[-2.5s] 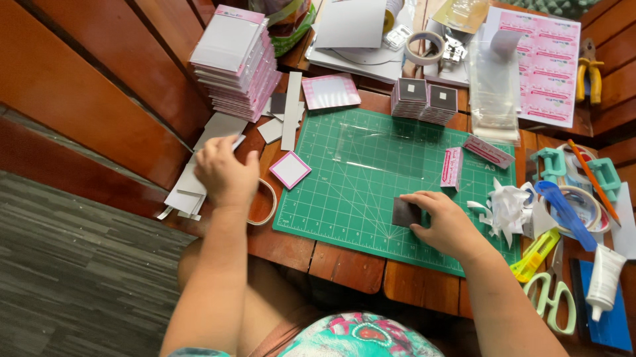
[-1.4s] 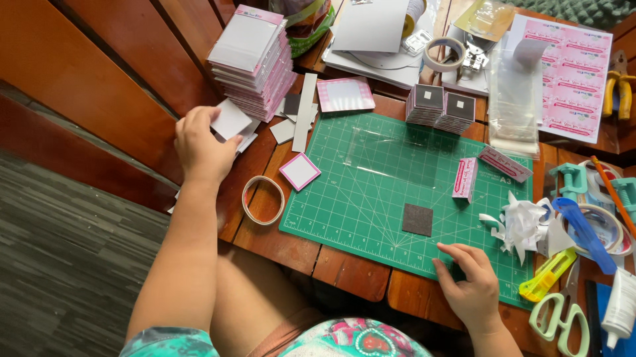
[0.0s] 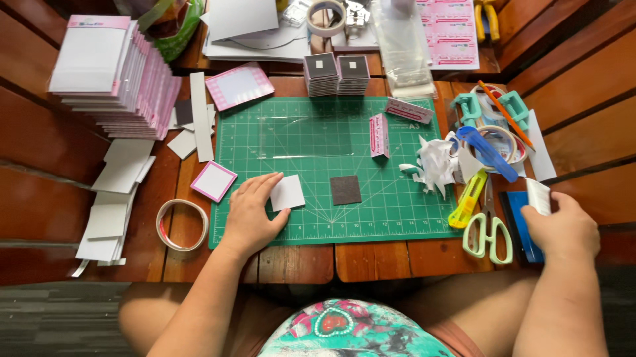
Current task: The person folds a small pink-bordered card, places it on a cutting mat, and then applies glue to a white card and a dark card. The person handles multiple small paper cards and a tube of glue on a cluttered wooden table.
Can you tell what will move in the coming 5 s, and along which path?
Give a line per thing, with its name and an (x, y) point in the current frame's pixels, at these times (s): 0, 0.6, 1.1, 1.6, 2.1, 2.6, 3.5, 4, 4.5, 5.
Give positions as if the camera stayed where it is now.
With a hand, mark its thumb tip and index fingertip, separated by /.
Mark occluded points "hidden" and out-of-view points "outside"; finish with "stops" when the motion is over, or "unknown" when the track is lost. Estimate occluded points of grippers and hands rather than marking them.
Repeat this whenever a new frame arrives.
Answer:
B-7000 glue tube: (539, 201) (432, 214) (402, 225) (400, 224) (392, 225) (385, 225) (314, 155) (293, 160) stops
small white glue cap: hidden (385, 222) (358, 228) (354, 231) (348, 237) (343, 250) (248, 183) (245, 180) stops
left hand: (287, 210)/(282, 175) (379, 235)/(378, 212) (356, 224)/(354, 235) (350, 226)/(356, 226) (348, 236)/(339, 254) (344, 256)/(338, 265) (273, 214)/(258, 187) (271, 211)/(251, 196) stops
right hand: (529, 209)/(552, 195) (413, 207)/(418, 207) (379, 220)/(383, 219) (376, 227)/(381, 212) (368, 239)/(376, 209) (361, 241)/(359, 224) (293, 157)/(301, 152) (268, 167)/(279, 161) stops

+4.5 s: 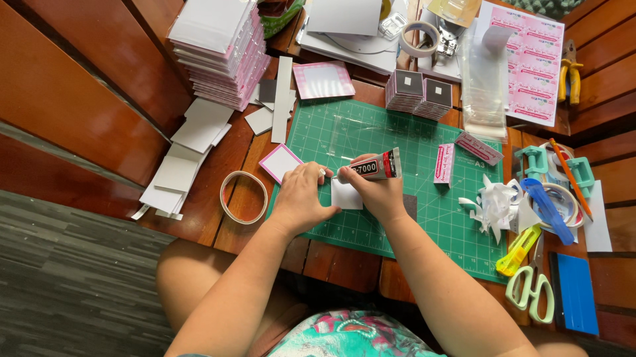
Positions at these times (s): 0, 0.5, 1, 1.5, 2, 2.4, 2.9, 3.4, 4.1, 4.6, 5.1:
B-7000 glue tube: (371, 168) (372, 167) (377, 167) (384, 168) (392, 168) (397, 169) (401, 173) (402, 182) (404, 192) (405, 196) (396, 194)
right hand: (338, 168)/(349, 162) (340, 166)/(350, 162) (346, 166)/(355, 163) (351, 167)/(360, 165) (361, 164)/(369, 163) (365, 166)/(374, 164) (371, 168)/(379, 166) (370, 176)/(378, 173) (372, 187)/(381, 184) (370, 193)/(378, 190) (364, 193)/(372, 189)

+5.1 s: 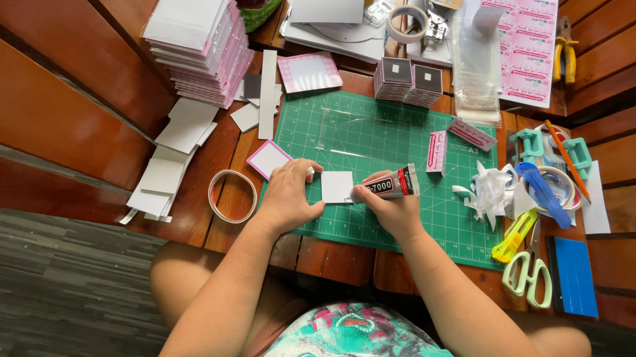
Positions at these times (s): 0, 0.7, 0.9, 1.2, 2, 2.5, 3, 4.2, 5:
B-7000 glue tube: (386, 185) (371, 184) (369, 183) (366, 184) (362, 175) (361, 166) (360, 162) (387, 180) (363, 172)
right hand: (354, 186)/(361, 182) (340, 189)/(348, 184) (339, 188)/(346, 183) (333, 189)/(341, 183) (330, 180)/(338, 175) (329, 170)/(338, 166) (328, 162)/(339, 158) (352, 180)/(361, 177) (334, 175)/(342, 170)

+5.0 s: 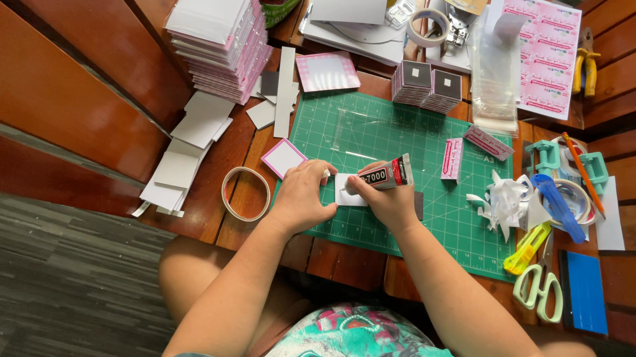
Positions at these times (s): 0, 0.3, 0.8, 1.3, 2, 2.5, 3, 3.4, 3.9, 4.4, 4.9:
B-7000 glue tube: (381, 176) (388, 171) (406, 178) (490, 197) (450, 184) (448, 184) (454, 187) (458, 188) (466, 190) (472, 192) (475, 199)
left hand: (334, 206)/(325, 188) (335, 206)/(327, 187) (334, 207)/(324, 188) (369, 216)/(361, 208) (401, 251)/(394, 242) stops
right hand: (350, 178)/(359, 172) (356, 171)/(365, 166) (370, 176)/(380, 172) (474, 183)/(473, 188) (413, 178)/(425, 179) (413, 178)/(424, 180) (421, 180)/(433, 182) (423, 180)/(435, 183) (433, 181)/(444, 185) (442, 183)/(452, 189) (441, 189)/(451, 196)

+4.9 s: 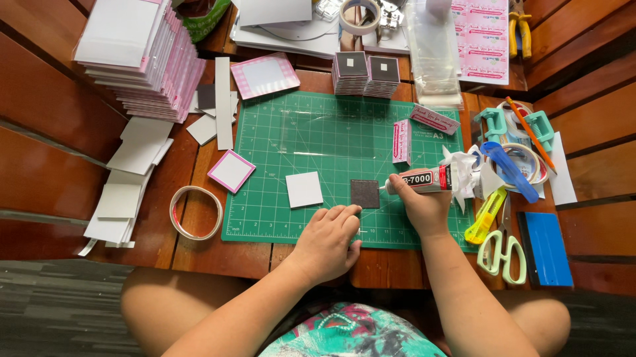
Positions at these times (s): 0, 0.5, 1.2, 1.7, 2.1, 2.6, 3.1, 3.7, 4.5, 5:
B-7000 glue tube: (420, 179) (421, 188) (423, 198) (404, 176) (405, 174) (421, 177) (401, 181) (398, 181) (396, 186) (396, 191)
right hand: (388, 175)/(399, 180) (388, 184)/(399, 186) (390, 194)/(400, 196) (371, 171)/(382, 169) (372, 168)/(380, 169) (400, 167)/(404, 169) (369, 176)/(381, 172) (366, 176)/(379, 173) (365, 182)/(375, 182) (365, 188)/(375, 186)

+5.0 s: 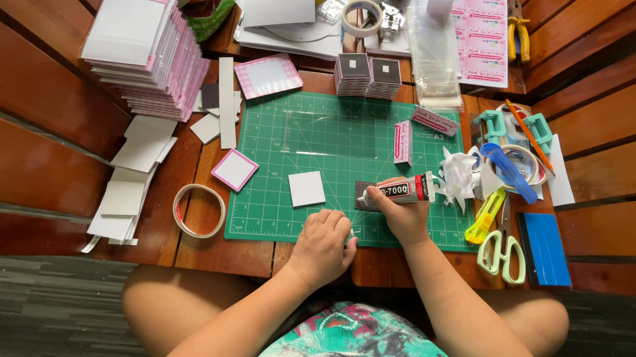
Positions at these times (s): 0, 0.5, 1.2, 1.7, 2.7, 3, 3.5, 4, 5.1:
B-7000 glue tube: (399, 190) (399, 194) (408, 196) (416, 199) (411, 188) (402, 190) (408, 178) (420, 179) (409, 180)
right hand: (367, 187)/(377, 186) (366, 192)/(376, 193) (375, 195)/(384, 193) (383, 194)/(392, 194) (376, 185)/(386, 182) (368, 188)/(378, 186) (376, 174)/(386, 176) (390, 172)/(399, 176) (378, 178)/(387, 176)

